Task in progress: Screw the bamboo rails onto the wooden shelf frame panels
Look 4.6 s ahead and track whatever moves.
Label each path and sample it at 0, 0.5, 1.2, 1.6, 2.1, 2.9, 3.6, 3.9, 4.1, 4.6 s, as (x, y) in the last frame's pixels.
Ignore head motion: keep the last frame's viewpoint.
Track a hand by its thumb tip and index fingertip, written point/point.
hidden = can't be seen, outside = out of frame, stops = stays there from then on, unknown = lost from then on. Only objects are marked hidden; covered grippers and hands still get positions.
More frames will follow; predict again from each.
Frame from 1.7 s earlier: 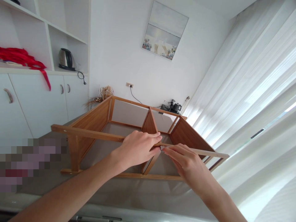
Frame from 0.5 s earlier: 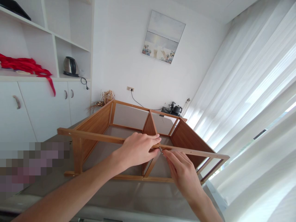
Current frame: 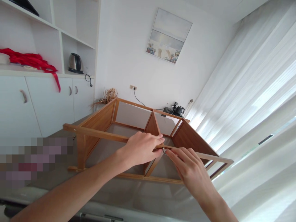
right hand: (174, 157)/(166, 152) (175, 155)/(166, 150) (173, 159)/(167, 152) (173, 155)/(168, 151) (173, 152)/(170, 154) (172, 152)/(165, 151) (173, 154)/(166, 150) (174, 157)/(166, 151) (172, 157)/(165, 151) (173, 160)/(165, 153)

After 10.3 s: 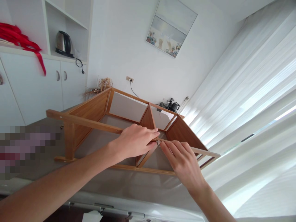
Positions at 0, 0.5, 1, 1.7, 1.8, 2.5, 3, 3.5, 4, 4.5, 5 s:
right hand: (167, 149)/(162, 145) (168, 146)/(163, 146) (168, 145)/(164, 147) (167, 143)/(163, 145) (166, 143)/(163, 144) (168, 147)/(162, 147) (169, 148)/(163, 146) (168, 146)/(164, 147) (166, 144)/(162, 145) stops

